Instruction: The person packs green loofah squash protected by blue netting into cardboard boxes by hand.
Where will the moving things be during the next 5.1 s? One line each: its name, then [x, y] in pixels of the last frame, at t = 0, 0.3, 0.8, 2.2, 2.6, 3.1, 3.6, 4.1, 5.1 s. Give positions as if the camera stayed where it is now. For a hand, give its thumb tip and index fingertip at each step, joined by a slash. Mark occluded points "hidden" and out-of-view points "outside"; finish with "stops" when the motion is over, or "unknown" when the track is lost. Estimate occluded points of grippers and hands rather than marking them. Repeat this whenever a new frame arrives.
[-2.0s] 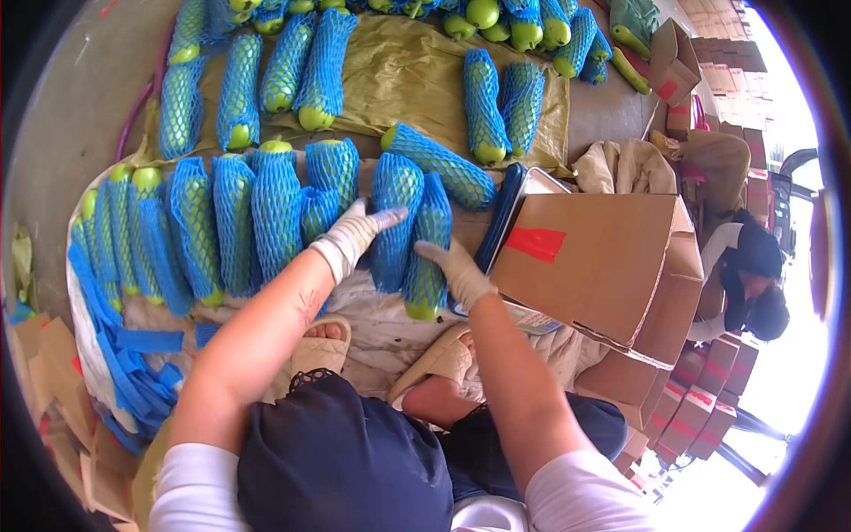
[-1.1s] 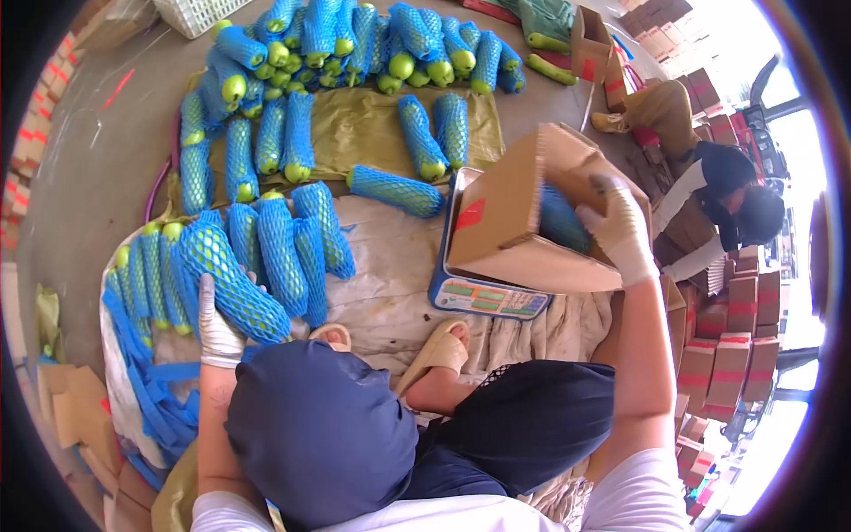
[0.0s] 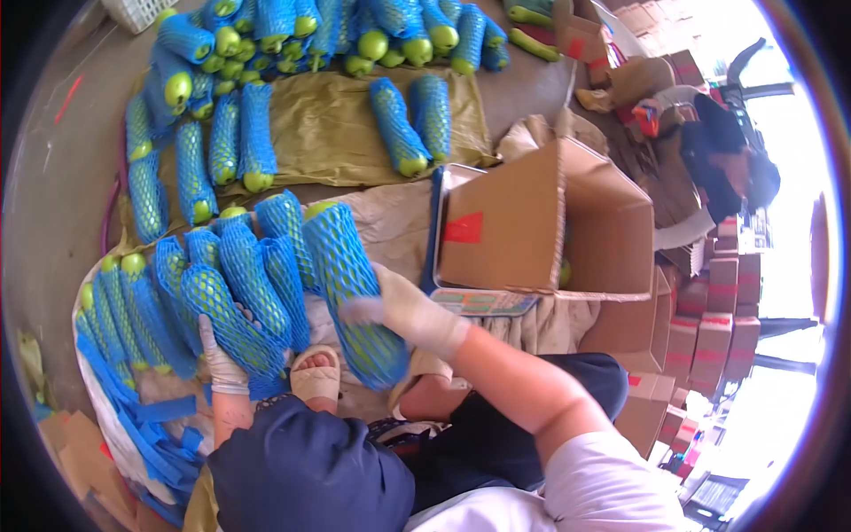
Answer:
squash in blue netting: [233, 322] [212, 322] [60, 429] [411, 351] [370, 256] stops
squash in blue netting: [352, 293] [719, 223] [564, 272] stops
squash in blue netting: [289, 233] [289, 233] [289, 233] [289, 233] [304, 246] [308, 230] [607, 252] [595, 290] [595, 290]
left hand: [197, 316]/[234, 307] [175, 327]/[212, 309] unknown
right hand: [348, 314]/[351, 274] [664, 281]/[691, 201] [633, 313]/[652, 248] [427, 399]/[433, 312] [360, 275]/[384, 238] [335, 312]/[351, 212] [622, 281]/[629, 226] [624, 301]/[633, 266] [601, 269]/[597, 248]

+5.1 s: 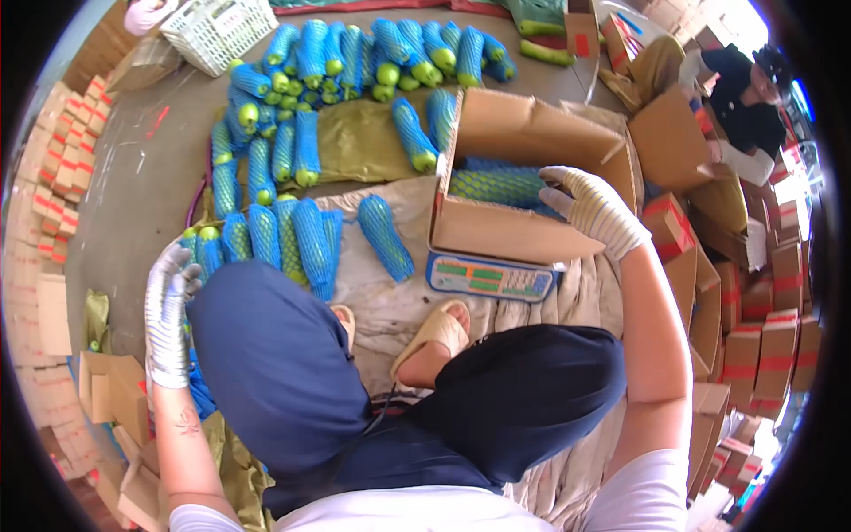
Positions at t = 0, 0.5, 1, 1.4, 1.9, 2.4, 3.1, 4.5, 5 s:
squash in blue netting: [529, 220] [529, 220] [529, 220] [532, 238] [544, 177] [475, 103] [351, 152] hidden hidden
squash in blue netting: [499, 185] [492, 185] [514, 171] [502, 215] stops
squash in blue netting: hidden hidden hidden hidden hidden [310, 46] [310, 46] [497, 75] [557, 192]
left hand: [173, 274]/[179, 248] [273, 241]/[274, 227] [337, 196]/[334, 184] [344, 204]/[342, 191] [344, 205]/[340, 194] [337, 115]/[372, 107] [358, 169]/[334, 154] [424, 69]/[447, 81] [494, 177]/[528, 145]
right hand: [545, 194]/[544, 179] [527, 214]/[516, 170] [535, 195]/[543, 192] [555, 245]/[554, 209] [569, 184]/[574, 146] [549, 23]/[560, 30] [442, 85]/[440, 72] [683, 198]/[683, 181] [683, 368]/[692, 342]

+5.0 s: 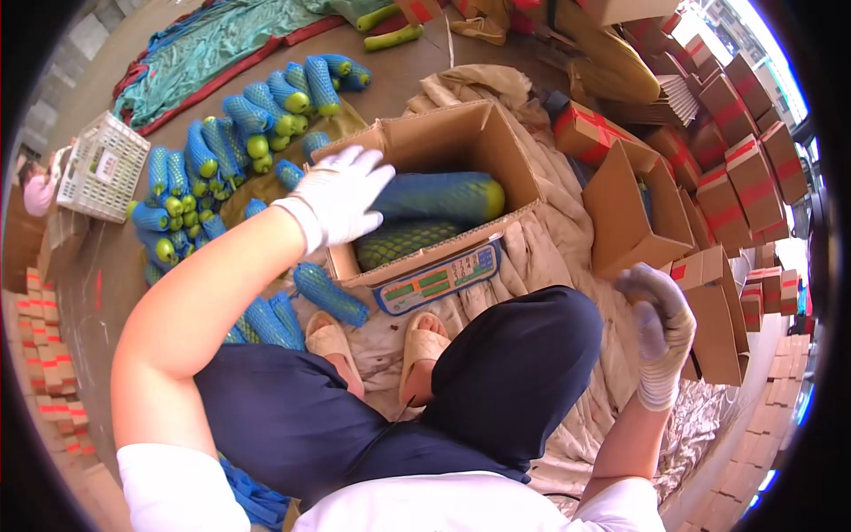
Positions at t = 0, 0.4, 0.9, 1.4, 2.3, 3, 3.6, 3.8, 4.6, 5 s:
open cardboard box with red tape: [432, 193] [432, 193] [416, 198] [635, 321] hidden hidden hidden hidden hidden hidden
open cardboard box with red tape: hidden hidden hidden [379, 96] [379, 96] [345, 98] [373, 198] [321, 209] stops
squash in blue netting: [432, 197] [409, 205] [409, 205] hidden hidden hidden hidden hidden hidden hidden
squash in blue netting: hidden hidden hidden hidden [226, 342] [235, 346] [240, 352] [260, 317] [283, 297] [283, 297]
squash in blue netting: hidden hidden hidden hidden [226, 330] [226, 330] [226, 330] [226, 330] [236, 339] [240, 292]
small squash in blue netting: hidden hidden hidden hidden hidden hidden hidden [237, 351] [237, 351] [254, 354]
left hand: [370, 214]/[386, 165] [272, 297]/[267, 228] [280, 291]/[278, 242] [245, 295]/[245, 249] [254, 365]/[256, 359] [246, 347]/[218, 348] [222, 340]/[221, 332] [241, 303]/[237, 296] [236, 339]/[240, 336] [203, 316]/[203, 306]
right hand: [636, 305]/[637, 272] [510, 226]/[483, 175] [497, 215]/[497, 197] [676, 352]/[689, 346] [555, 217]/[550, 174] [358, 85]/[361, 78] [437, 238]/[405, 216] [313, 340]/[287, 313] [273, 342]/[265, 323] [257, 314]/[262, 281]

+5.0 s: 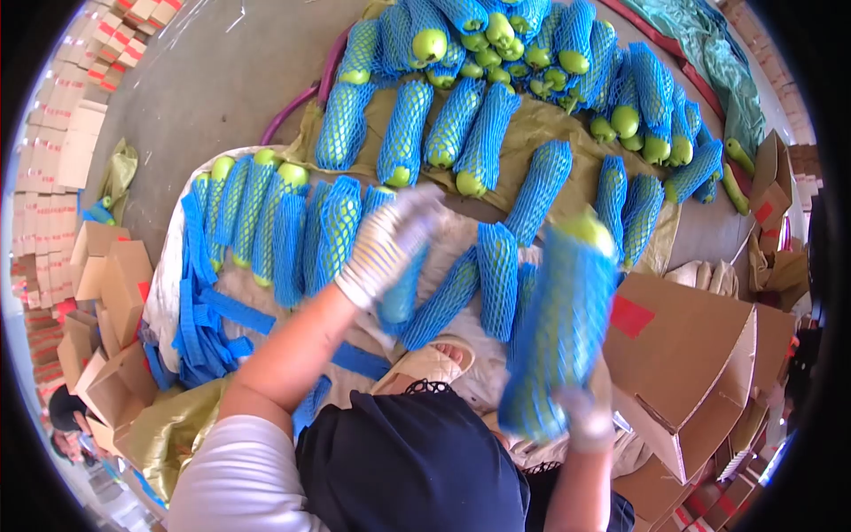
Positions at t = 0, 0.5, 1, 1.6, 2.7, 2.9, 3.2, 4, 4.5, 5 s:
squash in blue netting: [561, 330] [747, 427] hidden hidden hidden hidden hidden [747, 462] hidden hidden
squash in blue netting: [406, 133] [408, 126] [412, 150] outside hidden hidden hidden [674, 398] stops
long squash half covered in blue netting: hidden hidden hidden hidden outside outside [436, 17] [713, 112] hidden outside
left hand: [434, 219]/[440, 197] [425, 146]/[382, 127] [367, 153]/[409, 166] unknown
right hand: [556, 391]/[566, 320] [680, 487]/[706, 427] [637, 378]/[641, 348] unknown

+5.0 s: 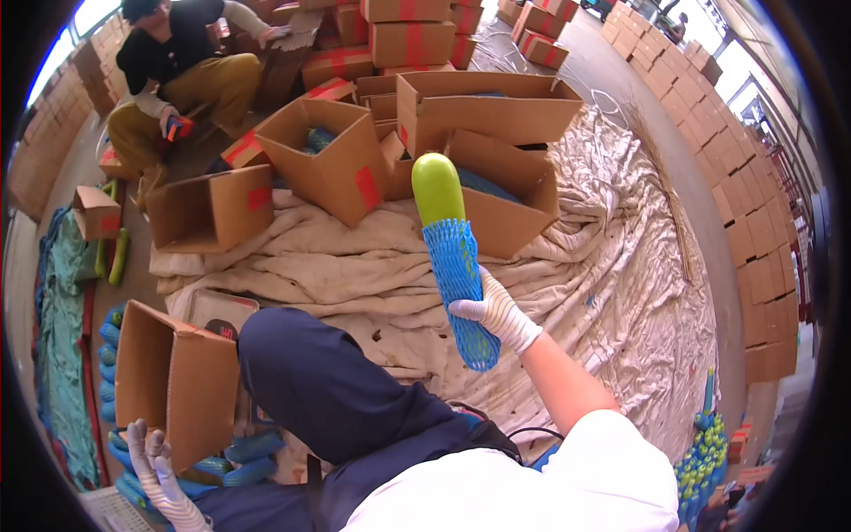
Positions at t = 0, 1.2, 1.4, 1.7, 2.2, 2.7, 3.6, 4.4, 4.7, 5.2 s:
long squash half covered in blue netting: [455, 259] [464, 343] [464, 350] [480, 370] hidden hidden outside outside outside outside
left hand: [150, 460]/[132, 427] outside/[362, 530] outside outside outside/[296, 524] outside outside outside outside outside
right hand: [450, 308]/[454, 268] [487, 381]/[485, 354] [484, 380]/[484, 351] [483, 375]/[484, 347] [483, 366]/[484, 340] [463, 348]/[460, 321] outside [218, 292]/[208, 268] [265, 267]/[268, 246] [257, 274]/[267, 258]

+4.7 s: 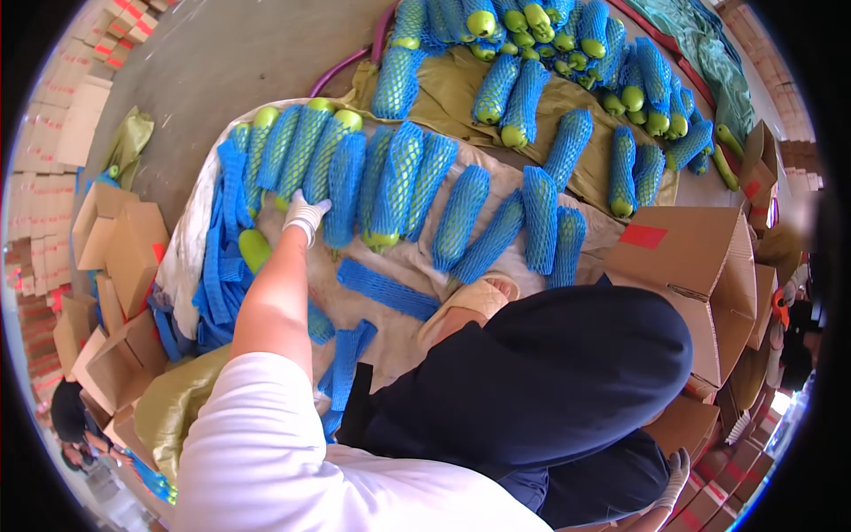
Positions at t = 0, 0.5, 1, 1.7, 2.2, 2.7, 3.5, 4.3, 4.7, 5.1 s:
squash in blue netting: [330, 156] [331, 166] [340, 202] [742, 314] [692, 309] [682, 279] [696, 306] stops
small squash in blue netting: [460, 217] [460, 217] [460, 217] [465, 218] [448, 208] [444, 198] [431, 160] [773, 338] [702, 329] [702, 329]
left hand: [324, 200]/[300, 189] [337, 197]/[318, 196] [306, 266]/[336, 238] [504, 208]/[486, 167] [476, 215]/[449, 175] [471, 215]/[448, 174] [462, 209]/[441, 170] [764, 364]/[790, 327] [744, 306]/[754, 295] [732, 287]/[756, 252]
right hand: [677, 452]/[680, 446] [680, 452]/[677, 446] [707, 449]/[717, 433] [729, 336]/[747, 294] [671, 313]/[675, 275] [676, 313]/[688, 279] [753, 359]/[764, 332] [728, 401]/[736, 387] stops

